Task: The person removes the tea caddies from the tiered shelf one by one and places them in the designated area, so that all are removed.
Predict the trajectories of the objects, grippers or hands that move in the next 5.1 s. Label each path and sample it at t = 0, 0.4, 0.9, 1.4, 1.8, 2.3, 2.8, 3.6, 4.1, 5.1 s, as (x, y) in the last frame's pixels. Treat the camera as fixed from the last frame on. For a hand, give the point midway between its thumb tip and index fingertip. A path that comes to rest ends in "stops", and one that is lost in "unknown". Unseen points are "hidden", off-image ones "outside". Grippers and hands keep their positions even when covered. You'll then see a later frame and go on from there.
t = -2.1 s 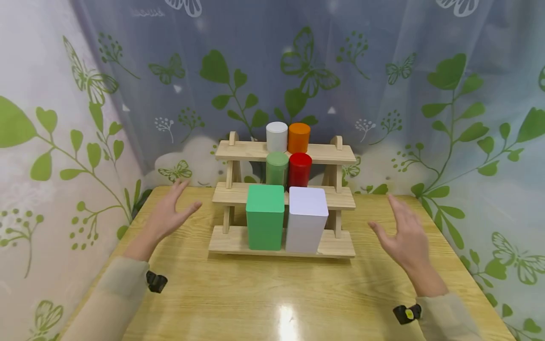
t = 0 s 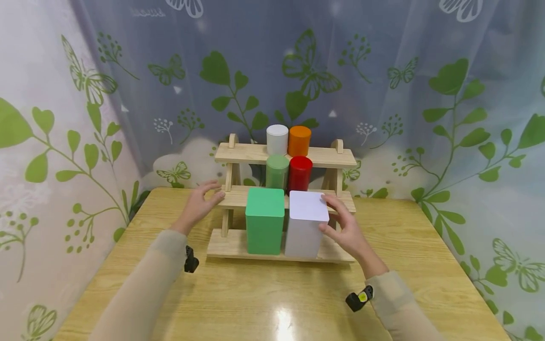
white square tea caddy: (307, 224) (307, 224) (306, 223) (311, 228) (320, 237) (324, 249) (310, 261) (282, 278) (260, 284) (232, 286)
right hand: (318, 208) (315, 210) (314, 211) (319, 212) (326, 221) (331, 234) (318, 246) (291, 261) (269, 271) (242, 275)

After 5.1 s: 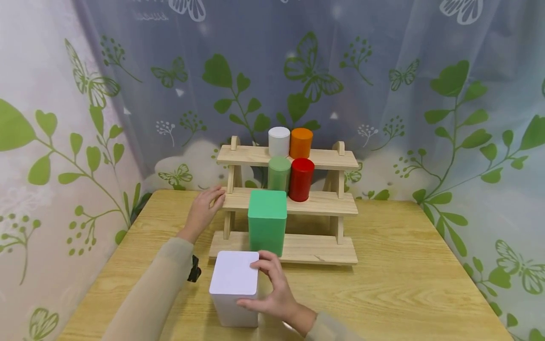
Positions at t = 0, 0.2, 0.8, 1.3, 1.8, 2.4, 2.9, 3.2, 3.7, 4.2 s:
right hand: (245, 277) (243, 279) (240, 279) (239, 281) (267, 254) (292, 221) (293, 216) (290, 213) (280, 210) (275, 209)

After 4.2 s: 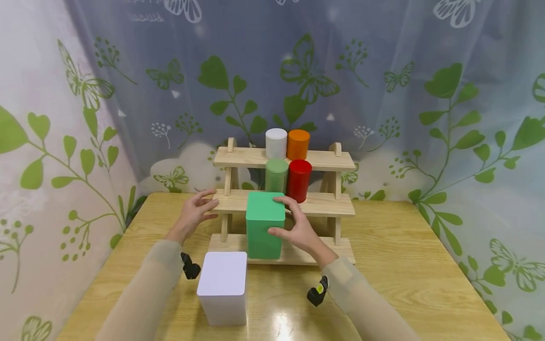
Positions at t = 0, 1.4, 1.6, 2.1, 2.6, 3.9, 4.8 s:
green square tea caddy: (265, 224) (278, 241) (281, 245) (291, 254) (293, 263) (283, 277) (273, 284)
right hand: (272, 211) (286, 228) (290, 232) (299, 242) (302, 249) (291, 267) (281, 273)

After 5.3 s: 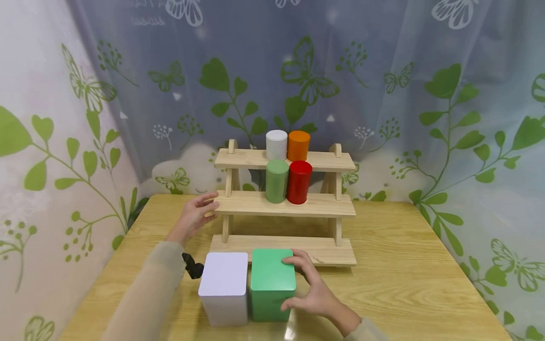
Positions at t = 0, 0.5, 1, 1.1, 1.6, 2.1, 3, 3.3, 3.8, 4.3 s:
right hand: (282, 276) (296, 266) (309, 248) (309, 244) (316, 230) (317, 216) (311, 192) (308, 184) (304, 176) (301, 173)

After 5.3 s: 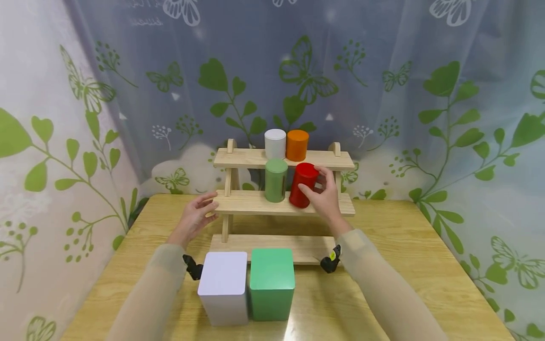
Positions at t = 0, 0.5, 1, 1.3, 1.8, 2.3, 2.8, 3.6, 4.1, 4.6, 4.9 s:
red cylindrical tea caddy: (303, 185) (306, 194) (309, 203) (310, 211) (312, 224) (314, 240) (316, 259) (311, 282) (308, 289) stops
right hand: (307, 175) (309, 185) (314, 195) (314, 203) (315, 219) (315, 236) (318, 253) (313, 275) (313, 282) (314, 280) (319, 273)

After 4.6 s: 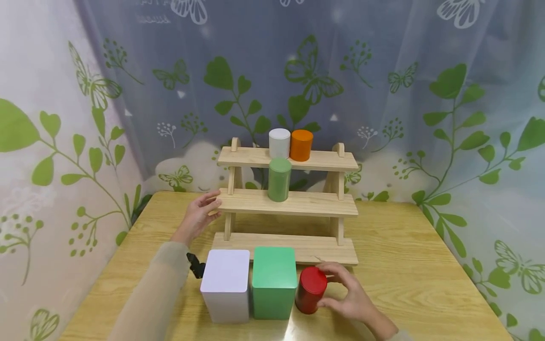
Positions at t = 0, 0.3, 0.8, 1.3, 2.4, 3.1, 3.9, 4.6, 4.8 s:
right hand: (317, 280) (322, 273) (329, 261) (330, 244) (312, 212) (301, 194) (298, 178) (287, 172) (284, 172)

